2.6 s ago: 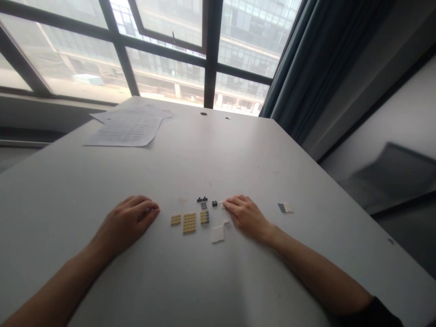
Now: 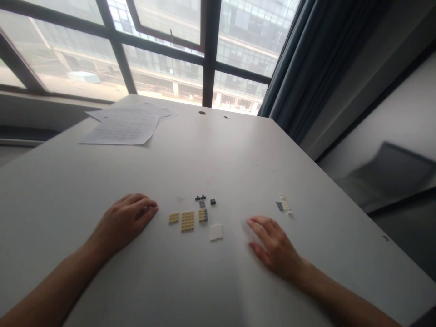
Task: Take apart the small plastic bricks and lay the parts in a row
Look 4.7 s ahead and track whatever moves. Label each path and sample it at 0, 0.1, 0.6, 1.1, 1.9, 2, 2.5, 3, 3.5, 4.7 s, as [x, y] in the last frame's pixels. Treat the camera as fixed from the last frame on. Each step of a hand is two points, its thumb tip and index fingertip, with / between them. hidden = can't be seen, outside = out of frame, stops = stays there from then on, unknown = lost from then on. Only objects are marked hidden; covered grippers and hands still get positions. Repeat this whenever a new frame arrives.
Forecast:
flat white plate: [216, 233] [216, 233] [281, 226] [288, 225] stops
tan and grey brick block: [203, 215] [203, 215] [203, 215] [203, 215] [237, 211] [253, 209] [273, 207] stops
large tan studded plate: [187, 221] [187, 221] [187, 221] [187, 221] [187, 221] [187, 221] [187, 221] [180, 220] [235, 215] [259, 208]
left hand: [157, 210]/[155, 209] [157, 210]/[155, 209] [157, 210]/[155, 209] [157, 211]/[158, 207] [242, 247]/[243, 214] [261, 241]/[258, 210] [280, 234]/[277, 205] [184, 270]/[198, 224] [252, 268]/[248, 221] [181, 268]/[189, 222]
right hand: [254, 241]/[248, 222] [225, 263]/[221, 233] [284, 244]/[277, 231] [294, 238]/[288, 225] [288, 239]/[282, 228] [289, 237]/[284, 227] [292, 233]/[288, 224] [289, 237]/[286, 227] stops

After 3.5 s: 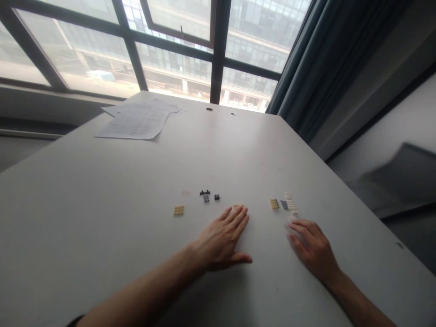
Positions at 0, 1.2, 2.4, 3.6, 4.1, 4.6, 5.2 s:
large tan studded plate: [238, 211] [262, 206] stops
small tan studded plate: [179, 211] [186, 212] hidden hidden [252, 208] stops
small grey brick: [206, 199] [206, 199] [206, 198] [263, 190] stops
small black brick: [217, 197] [217, 197] [217, 197] [274, 193] stops
long black axle brick: [205, 193] [205, 193] [205, 193] [205, 193] [205, 193] [206, 191] [250, 190]
left hand: [253, 263]/[251, 217] [184, 258]/[193, 216] [211, 220]/[211, 201] [274, 209]/[268, 193] [192, 216]/[197, 192] [201, 212]/[205, 192] [249, 208]/[249, 191]
right hand: [294, 236]/[290, 227] [293, 237]/[288, 228] [233, 212]/[227, 202] [279, 194]/[274, 193] [280, 196]/[275, 192] [213, 198]/[207, 193] [255, 194]/[250, 192]

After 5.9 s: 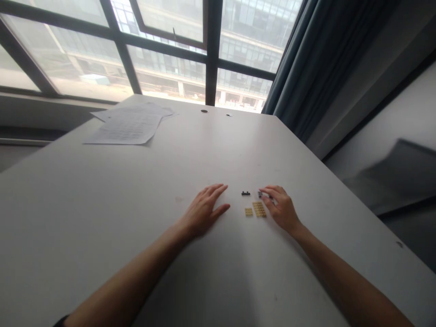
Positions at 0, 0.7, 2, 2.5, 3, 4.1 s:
large tan studded plate: [259, 209] [259, 209] [210, 214] hidden hidden hidden
small tan studded plate: [249, 212] [249, 212] [201, 220] hidden hidden hidden
pile of small plastic bricks: hidden hidden [209, 211] [150, 219] [138, 208] [126, 211]
left hand: [227, 204]/[226, 187] [172, 320]/[193, 243] [157, 241]/[158, 210] [156, 240]/[142, 200] [140, 219]/[145, 199] unknown
right hand: [264, 196]/[259, 191] [228, 306]/[208, 242] [212, 227]/[206, 201] [161, 237]/[165, 196] [138, 217]/[142, 192] [244, 299]/[222, 239]

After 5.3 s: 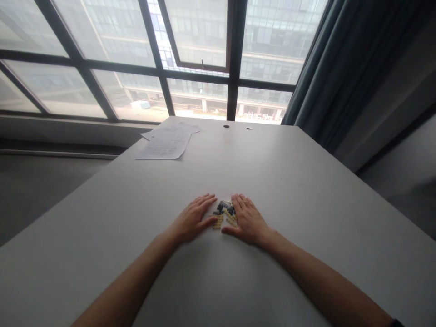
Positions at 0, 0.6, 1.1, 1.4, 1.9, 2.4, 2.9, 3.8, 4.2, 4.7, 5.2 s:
pile of small plastic bricks: [224, 214] [230, 200] stops
tan studded strip: hidden hidden hidden [221, 210] [219, 205] [221, 216] [225, 224] [229, 223] [225, 224] [217, 222] [217, 224]
left hand: [218, 218]/[219, 199] [221, 210]/[218, 192] [216, 206]/[219, 203] [215, 207]/[216, 207] [214, 208]/[214, 206] [213, 218]/[214, 219] [222, 224]/[221, 223] [223, 224]/[221, 228] [222, 227]/[224, 216] [216, 231]/[218, 214] [216, 233]/[216, 216]
right hand: [222, 230]/[232, 197] [236, 204]/[235, 188] [243, 208]/[240, 197] [241, 214]/[236, 209] [228, 225]/[225, 209] [232, 220]/[229, 212] [229, 228]/[227, 227] [238, 216]/[233, 222] [229, 232]/[232, 228] [233, 229]/[231, 227] [242, 213]/[238, 210]

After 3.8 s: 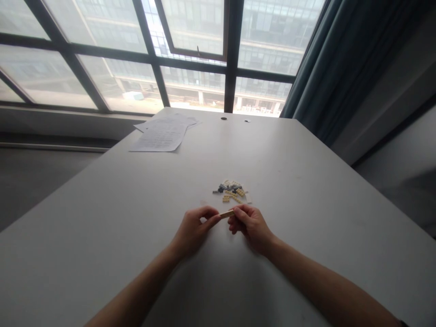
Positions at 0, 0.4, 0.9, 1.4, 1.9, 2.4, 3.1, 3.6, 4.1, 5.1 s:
tan studded strip: [227, 214] [222, 216] [214, 214] [214, 216] [212, 214] hidden hidden [211, 214] stops
tan studded strip: [237, 199] [237, 199] [237, 199] [237, 198] [236, 202] [225, 217] [220, 226] [218, 214] stops
left hand: [220, 216]/[219, 219] [219, 219]/[221, 208] [213, 222]/[215, 206] [214, 224]/[213, 208] [214, 219]/[215, 202] [218, 217]/[222, 213] [218, 220]/[220, 220] [209, 223]/[212, 205] [210, 223]/[212, 208] [210, 221]/[212, 204]
right hand: [235, 208]/[231, 213] [226, 223]/[229, 220] [230, 221]/[228, 219] [240, 205]/[235, 202] [242, 205]/[238, 202] [229, 215]/[229, 212] [218, 239]/[217, 215] [216, 226]/[218, 207] [216, 225]/[217, 208] [227, 203]/[225, 202]

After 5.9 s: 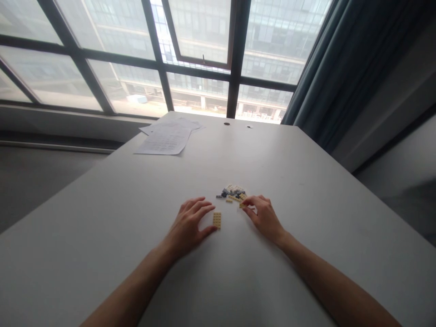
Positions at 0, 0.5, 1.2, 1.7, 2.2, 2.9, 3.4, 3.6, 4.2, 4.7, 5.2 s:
small tan brick: [243, 204] [252, 195] [254, 196] stops
thin tan studded strip: hidden [238, 199] [232, 196] [219, 205] [216, 212] [215, 213] [207, 218] [209, 220] [210, 220] [215, 222] [215, 220]
left hand: [215, 225]/[216, 208] [214, 222]/[215, 209] [210, 218]/[214, 209] [217, 221]/[217, 203] [215, 218]/[215, 204] [216, 222]/[216, 205] [203, 227]/[209, 211] [206, 228]/[211, 213] [208, 227]/[211, 213] [222, 229]/[226, 210] [216, 228]/[218, 212]
right hand: [245, 206]/[244, 205] [248, 193]/[247, 193] [232, 198]/[232, 197] [221, 205]/[221, 206] [217, 214]/[217, 208] [214, 217]/[215, 210] [223, 222]/[220, 211] [219, 229]/[217, 212] [223, 230]/[220, 210] [237, 216]/[230, 206] [224, 228]/[223, 212]

